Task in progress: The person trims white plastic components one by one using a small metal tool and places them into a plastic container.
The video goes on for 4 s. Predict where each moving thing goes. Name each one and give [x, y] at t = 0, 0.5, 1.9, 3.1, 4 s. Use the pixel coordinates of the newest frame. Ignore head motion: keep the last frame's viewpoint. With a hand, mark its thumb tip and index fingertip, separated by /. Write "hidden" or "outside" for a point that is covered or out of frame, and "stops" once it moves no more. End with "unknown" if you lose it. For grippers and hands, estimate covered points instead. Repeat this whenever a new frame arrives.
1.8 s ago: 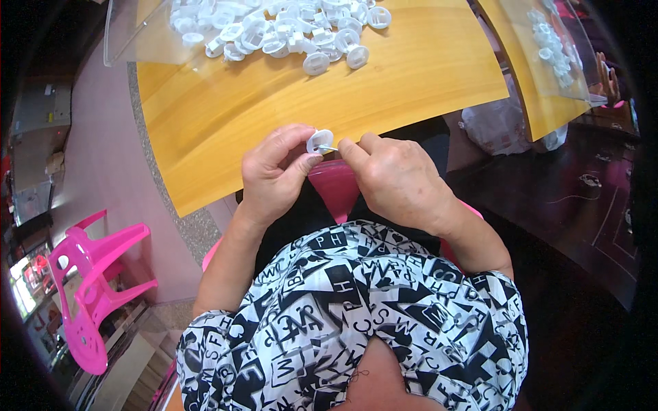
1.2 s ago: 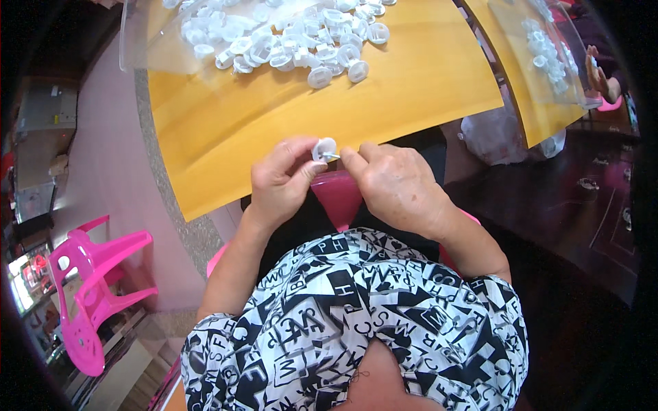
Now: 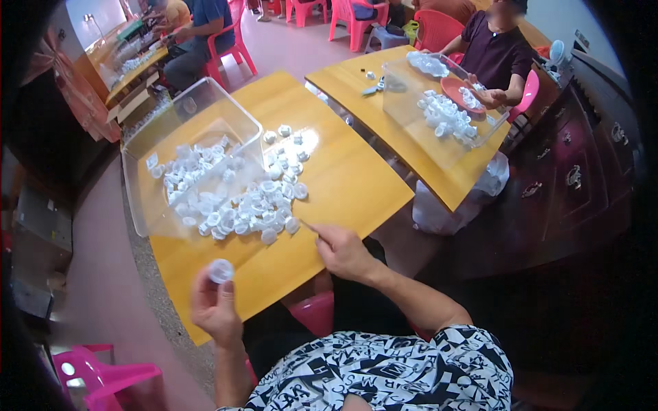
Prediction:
small metal trimming tool with yellow handle: [313, 229] [293, 247] [285, 244] [292, 243] [356, 185]
round white plastic component: [220, 271] [152, 177] hidden hidden hidden
round white plastic component: [219, 232] [219, 232] [219, 232] [219, 232] [194, 243]
left hand: [227, 279]/[212, 267] [167, 197]/[151, 177] [296, 365]/[304, 357] [197, 261]/[191, 253] [200, 244]/[195, 239]
right hand: [319, 243]/[312, 230] [306, 259]/[307, 255] [302, 259]/[303, 252] [307, 254]/[310, 251] [347, 204]/[341, 194]

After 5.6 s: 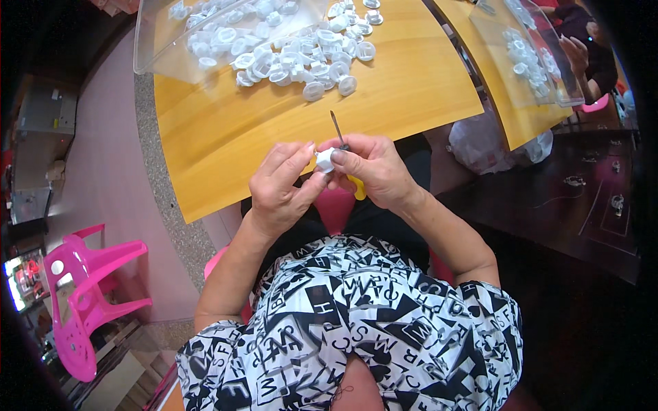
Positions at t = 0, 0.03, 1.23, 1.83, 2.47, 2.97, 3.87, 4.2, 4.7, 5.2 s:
small metal trimming tool with yellow handle: [342, 144] [342, 144] [335, 148] [344, 140] [351, 143] [340, 159] [325, 158] [325, 157] [333, 161] [338, 167]
round white plastic component: [326, 160] [326, 160] [325, 169] [318, 152] [330, 163] [330, 176] [300, 148] stops
left hand: [321, 172]/[315, 148] [322, 172]/[315, 148] [323, 181]/[329, 157] [317, 168]/[311, 141] [327, 183]/[324, 151] [323, 177]/[327, 163] [297, 158]/[298, 133] stops
right hand: [334, 154]/[318, 154] [334, 154]/[317, 154] [324, 160]/[322, 169] [333, 151]/[324, 153] [340, 164]/[333, 157] [343, 170]/[332, 163] [348, 169]/[319, 138] [346, 169]/[316, 140] [347, 167]/[314, 140] [351, 171]/[319, 142]

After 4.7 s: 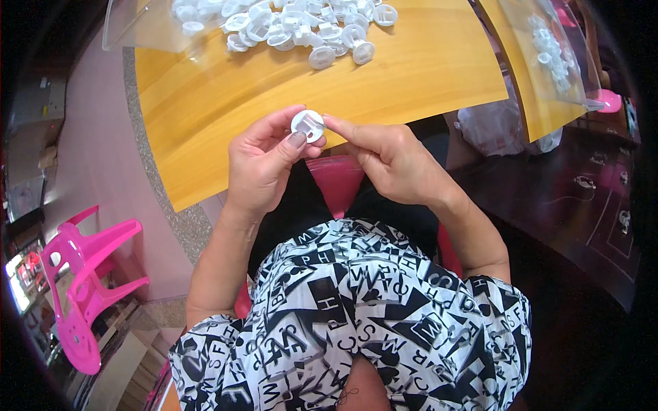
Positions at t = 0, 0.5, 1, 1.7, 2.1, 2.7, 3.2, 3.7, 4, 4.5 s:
small metal trimming tool with yellow handle: [345, 144] [351, 151] [339, 142] [322, 128] [318, 133] [330, 124] [324, 136] [328, 140] [336, 125] [328, 134]
round white plastic component: [307, 126] [310, 126] [310, 129] [306, 121] [304, 121] [307, 121] [315, 128] [320, 133] [309, 126] [303, 122]
left hand: [301, 137]/[304, 109] [306, 138]/[306, 110] [309, 143]/[309, 115] [309, 138]/[300, 108] [310, 137]/[299, 109] [300, 130]/[301, 111] [306, 136]/[311, 116] [310, 140]/[315, 123] [304, 140]/[304, 112] [302, 137]/[300, 111]
right hand: [362, 152]/[323, 118] [365, 155]/[329, 121] [351, 160]/[332, 128] [340, 150]/[315, 120] [335, 157]/[317, 121] [364, 153]/[339, 120] [361, 161]/[340, 133] [363, 166]/[349, 144] [367, 153]/[349, 125] [350, 160]/[349, 147]

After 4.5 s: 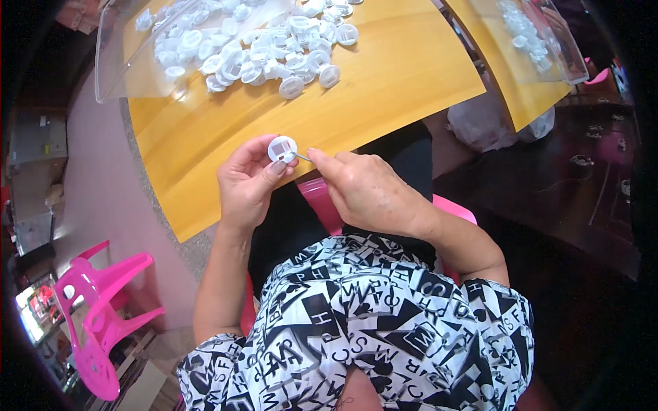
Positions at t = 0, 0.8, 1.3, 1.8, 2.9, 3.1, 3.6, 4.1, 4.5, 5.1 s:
small metal trimming tool with yellow handle: [306, 158] [305, 166] [332, 124] [327, 124] [338, 139] [339, 144] [335, 147] [325, 136] [315, 163] [312, 160]
round white plastic component: [283, 150] [283, 159] [121, 24] hidden hidden hidden hidden hidden hidden hidden
round white plastic component: [217, 83] [217, 83] [217, 83] [217, 83] [310, 157] [321, 167] [313, 165] [293, 159] [281, 159] [280, 158]
left hand: [283, 164]/[279, 139] [284, 167]/[282, 146] [139, 34]/[125, 24] [213, 98]/[200, 87] [307, 167]/[300, 143] [316, 175]/[312, 151] [301, 162]/[309, 145] [293, 170]/[293, 144] [283, 168]/[283, 139] [282, 167]/[283, 137]
right hand: [329, 179]/[328, 167] [325, 177]/[308, 177] [350, 137]/[331, 121] [347, 138]/[331, 130] [329, 156]/[319, 147] [336, 159]/[326, 150] [334, 162]/[323, 153] [341, 153]/[316, 134] [345, 172]/[303, 144] [337, 172]/[302, 149]

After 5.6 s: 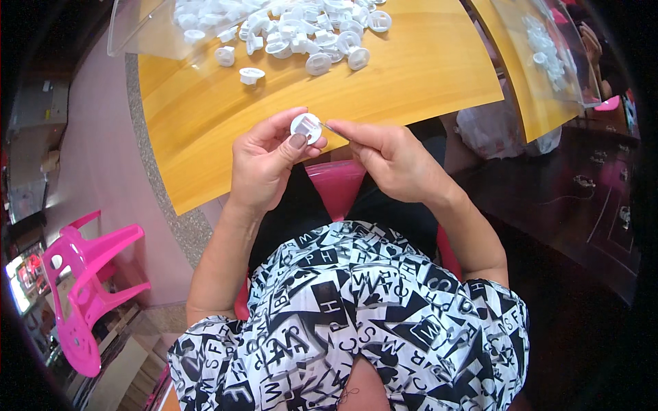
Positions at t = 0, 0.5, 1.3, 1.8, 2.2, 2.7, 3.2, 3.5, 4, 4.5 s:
small metal trimming tool with yellow handle: [328, 127] [325, 133] [329, 143] [322, 130] [320, 129] [335, 132] [350, 135] [359, 137] [356, 143] [344, 145]
round white plastic component: [306, 128] [309, 129] [316, 142] [304, 124] [307, 124] [307, 125] [312, 126] [313, 129] stops
left hand: [302, 136]/[306, 111] [306, 139]/[309, 113] [316, 153]/[319, 129] [306, 142]/[301, 106] [311, 140]/[303, 110] [312, 140]/[306, 112] [316, 140]/[314, 111] [308, 139]/[308, 114] [303, 138]/[312, 118] [307, 140]/[312, 121]
right hand: [356, 146]/[326, 122] [366, 157]/[333, 128] [355, 161]/[336, 153] [346, 152]/[320, 124] [341, 153]/[320, 122] [349, 165]/[327, 127] [350, 160]/[329, 124] [358, 158]/[339, 127] [357, 161]/[333, 130] [350, 162]/[333, 129]

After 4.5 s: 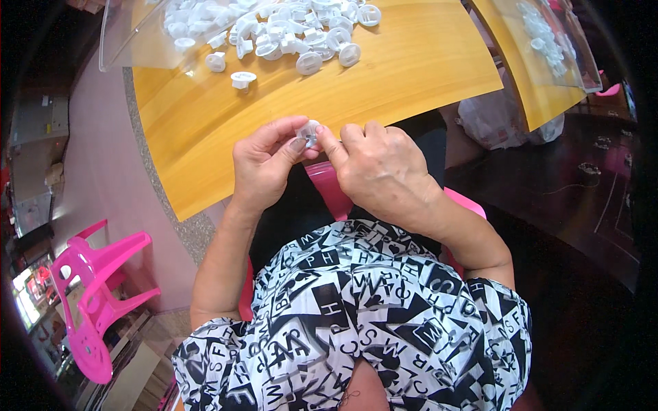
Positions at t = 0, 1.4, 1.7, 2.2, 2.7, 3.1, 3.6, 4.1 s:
small metal trimming tool with yellow handle: [340, 144] [326, 123] [320, 130] [322, 141] [330, 128] [336, 118] [328, 125] [346, 114]
round white plastic component: [308, 134] [294, 127] [298, 128] [312, 135] [315, 135] outside hidden hidden
round white plastic component: [243, 79] [243, 79] [243, 79] [243, 79] [243, 79] [243, 79] [243, 79] [320, 129]
left hand: [303, 140]/[306, 121] [293, 141]/[293, 108] [297, 145]/[294, 112] [314, 150]/[314, 122] [313, 148]/[314, 124] [127, 11]/outside [241, 92]/[226, 69] [313, 141]/[305, 117]
right hand: [347, 161]/[328, 128] [361, 152]/[340, 121] [358, 153]/[334, 126] [343, 162]/[345, 146] [362, 163]/[340, 140] [368, 137]/[350, 115] [357, 141]/[345, 130] [342, 130]/[328, 130]

